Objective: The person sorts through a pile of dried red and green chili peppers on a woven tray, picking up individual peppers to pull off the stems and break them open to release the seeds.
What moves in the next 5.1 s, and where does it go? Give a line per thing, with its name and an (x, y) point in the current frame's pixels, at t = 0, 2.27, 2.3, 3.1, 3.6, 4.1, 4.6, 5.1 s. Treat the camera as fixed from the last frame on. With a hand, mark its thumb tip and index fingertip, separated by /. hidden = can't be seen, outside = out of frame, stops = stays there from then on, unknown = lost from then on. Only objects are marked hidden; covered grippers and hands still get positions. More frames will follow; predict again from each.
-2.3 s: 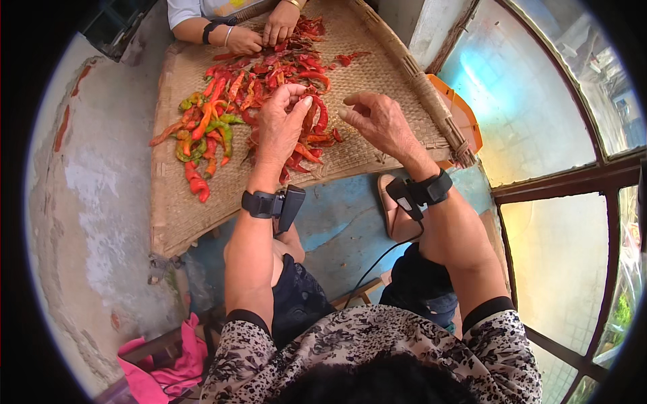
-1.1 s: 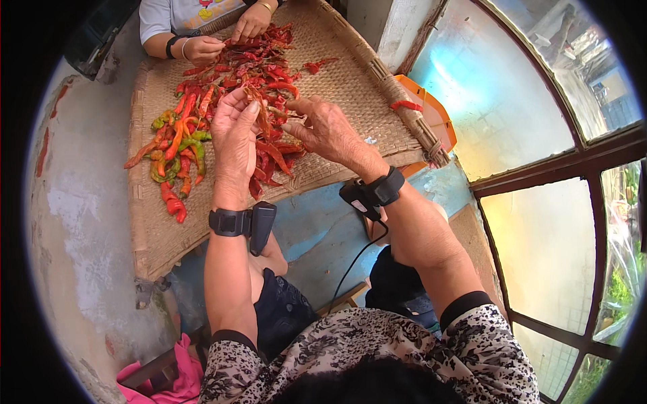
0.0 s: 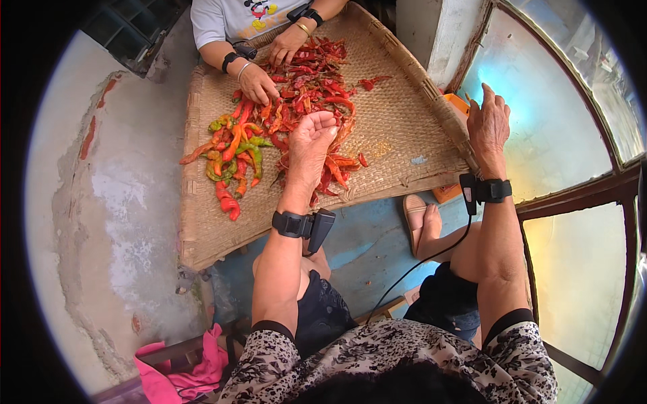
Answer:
pale dried chili pepper: (344, 130) (443, 84) (453, 83) hidden hidden hidden hidden hidden
thin red chili pepper: hidden hidden hidden (356, 133) (465, 85) hidden hidden hidden
red dried chili pepper: hidden hidden hidden hidden hidden hidden (342, 148) (356, 133)
left hand: (336, 125)/(332, 112) (309, 135)/(305, 115) (310, 135)/(306, 114) (334, 136)/(333, 116) (277, 113)/(295, 115) (293, 118)/(322, 121) (342, 147)/(334, 135) (349, 136)/(345, 130)
right hand: (471, 100)/(478, 86) (456, 91)/(458, 91) (463, 92)/(465, 91) (377, 133)/(379, 127) (473, 105)/(477, 101) (355, 141)/(356, 125) (476, 109)/(478, 105) (372, 134)/(369, 120)

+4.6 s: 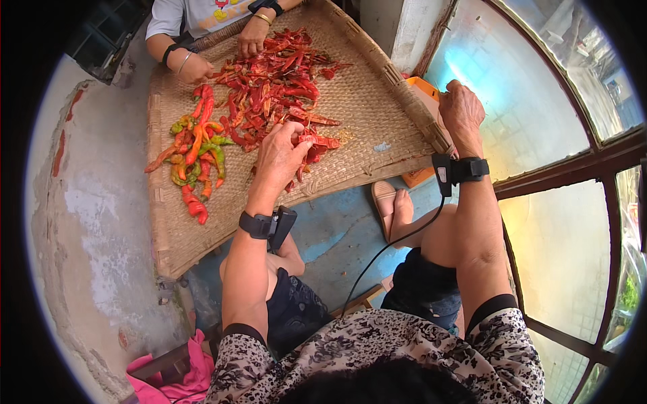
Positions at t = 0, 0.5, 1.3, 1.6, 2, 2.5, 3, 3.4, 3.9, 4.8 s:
red dried chili pepper: (306, 138) (320, 122) hidden hidden hidden hidden hidden hidden hidden hidden
small red dried chili pepper: hidden hidden (331, 119) (401, 72) hidden hidden hidden hidden hidden hidden
pale orange dried chili pepper: hidden hidden hidden hidden (274, 105) (320, 109) (309, 116) (307, 126) (308, 119) hidden
dark red dried chili pepper: hidden hidden hidden hidden hidden hidden (321, 136) (336, 127) hidden hidden
left hand: (306, 137)/(298, 126) (313, 126)/(308, 120) (322, 128)/(319, 126) (283, 124)/(274, 109) (281, 129)/(275, 107) (306, 139)/(315, 123) (294, 154)/(303, 140) (293, 153)/(297, 138) (290, 140)/(294, 130) (284, 148)/(283, 138)
right hand: (446, 93)/(448, 89) (337, 123)/(333, 108) (329, 125)/(339, 120) (406, 70)/(411, 70) (417, 96)/(417, 77) (356, 122)/(348, 109) (328, 143)/(315, 128) (354, 123)/(352, 114) (431, 98)/(439, 93) (421, 89)/(425, 80)

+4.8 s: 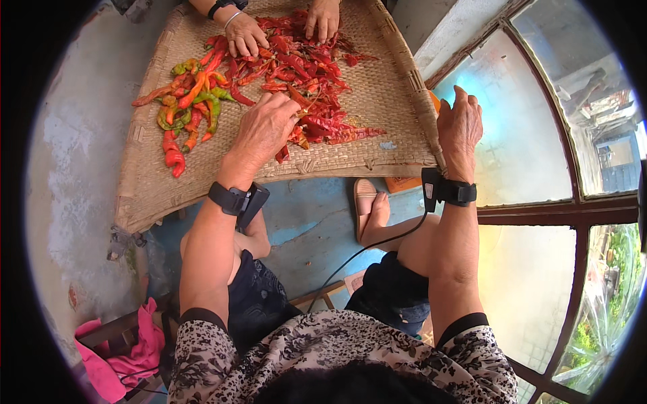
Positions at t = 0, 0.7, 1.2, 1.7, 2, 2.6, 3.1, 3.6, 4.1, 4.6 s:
pair of long red chili peppers: hidden hidden hidden (346, 104) (422, 82) (479, 98) hidden hidden hidden hidden
red dried chili pepper: hidden hidden hidden hidden hidden hidden (325, 106) (326, 102) (459, 89) hidden
left hand: (289, 117)/(291, 107) (284, 112)/(284, 101) (285, 102)/(280, 92) (280, 104)/(275, 91) (289, 106)/(290, 87) (332, 121)/(326, 111) (332, 106)/(325, 100) (323, 84)/(327, 85) (276, 112)/(268, 107) (288, 116)/(285, 105)
right hand: (440, 99)/(446, 93) (374, 83)/(371, 84) (395, 87)/(386, 88) (359, 116)/(362, 110) (415, 87)/(421, 89) (476, 102)/(477, 109) (462, 98)/(462, 98) (324, 105)/(329, 96) (445, 75)/(431, 74) (332, 88)/(331, 100)

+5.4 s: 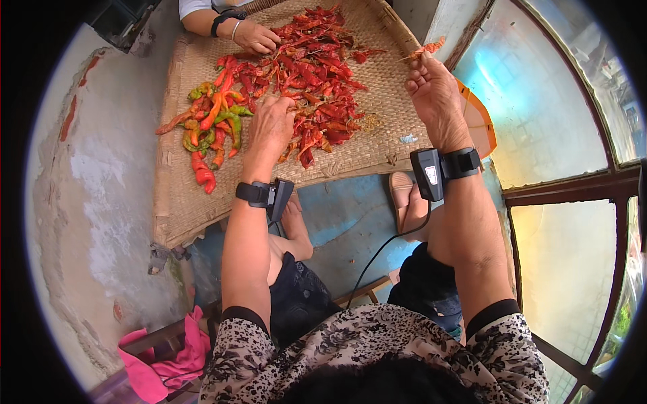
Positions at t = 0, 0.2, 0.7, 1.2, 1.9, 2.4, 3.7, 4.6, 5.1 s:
left hand: (290, 111)/(289, 98) (297, 116)/(294, 97) (295, 111)/(294, 98) (309, 106)/(302, 84) (309, 120)/(309, 112) (307, 102)/(306, 95) (315, 102)/(318, 91) (310, 109)/(309, 101) (312, 111)/(314, 95)
right hand: (427, 52)/(422, 56) (474, 64)/(461, 64) (363, 72)/(361, 80) (323, 89)/(324, 100) (439, 63)/(429, 65) (312, 120)/(317, 112) (328, 97)/(331, 108) (456, 62)/(444, 64) (387, 66)/(382, 74)

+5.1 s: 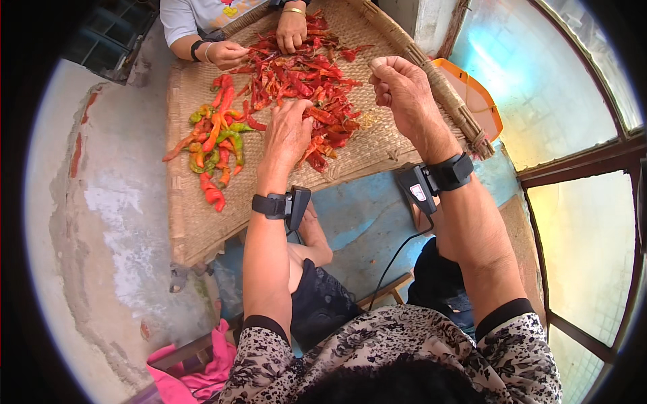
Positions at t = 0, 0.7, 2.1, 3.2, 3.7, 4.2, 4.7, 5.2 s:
small red chili pepper with stem: hidden (319, 96) (405, 54) hidden hidden hidden hidden hidden
slender red chili pepper: hidden hidden (351, 93) (351, 93) (351, 93) (351, 93) (335, 105) (468, 64)
long red dried chili pepper: hidden hidden hidden hidden hidden hidden (317, 114) (299, 98)
left hand: (308, 117)/(308, 102) (323, 100)/(313, 87) (301, 102)/(290, 88) (297, 110)/(298, 105) (334, 103)/(332, 89) (315, 105)/(316, 101) (311, 130)/(304, 122) (291, 108)/(287, 103)
right hand: (372, 62)/(369, 71) (380, 53)/(376, 62) (406, 44)/(399, 55) (431, 36)/(422, 44) (408, 36)/(396, 42) (360, 67)/(360, 70) (352, 97)/(353, 91) (439, 40)/(432, 46)

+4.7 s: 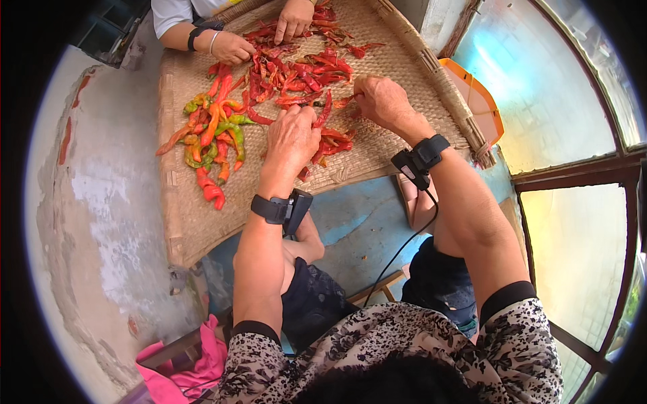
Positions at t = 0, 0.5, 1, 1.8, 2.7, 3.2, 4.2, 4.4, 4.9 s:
slender red chili pepper: (343, 102) (482, 76) hidden hidden hidden hidden hidden hidden hidden
long red dried chili pepper: (323, 110) (307, 93) (377, 68) hidden hidden hidden hidden hidden hidden
orange-red chili pepper: hidden hidden hidden hidden hidden hidden (337, 108) (345, 94) (481, 94)
orange-red chili pepper: hidden hidden hidden hidden hidden hidden (322, 115) (311, 107) (335, 107)
left hand: (316, 126)/(310, 117) (299, 103)/(295, 97) (324, 106)/(322, 97) (317, 111)/(315, 104) (302, 83)/(310, 85) (333, 90)/(344, 87) (321, 120)/(316, 104) (310, 113)/(309, 100) (316, 114)/(319, 101)
right hand: (360, 95)/(362, 89) (456, 49)/(447, 53) (363, 75)/(362, 89) (449, 53)/(438, 55) (355, 75)/(360, 87) (329, 107)/(329, 109) (347, 111)/(348, 97) (361, 90)/(364, 88) (448, 48)/(429, 47)

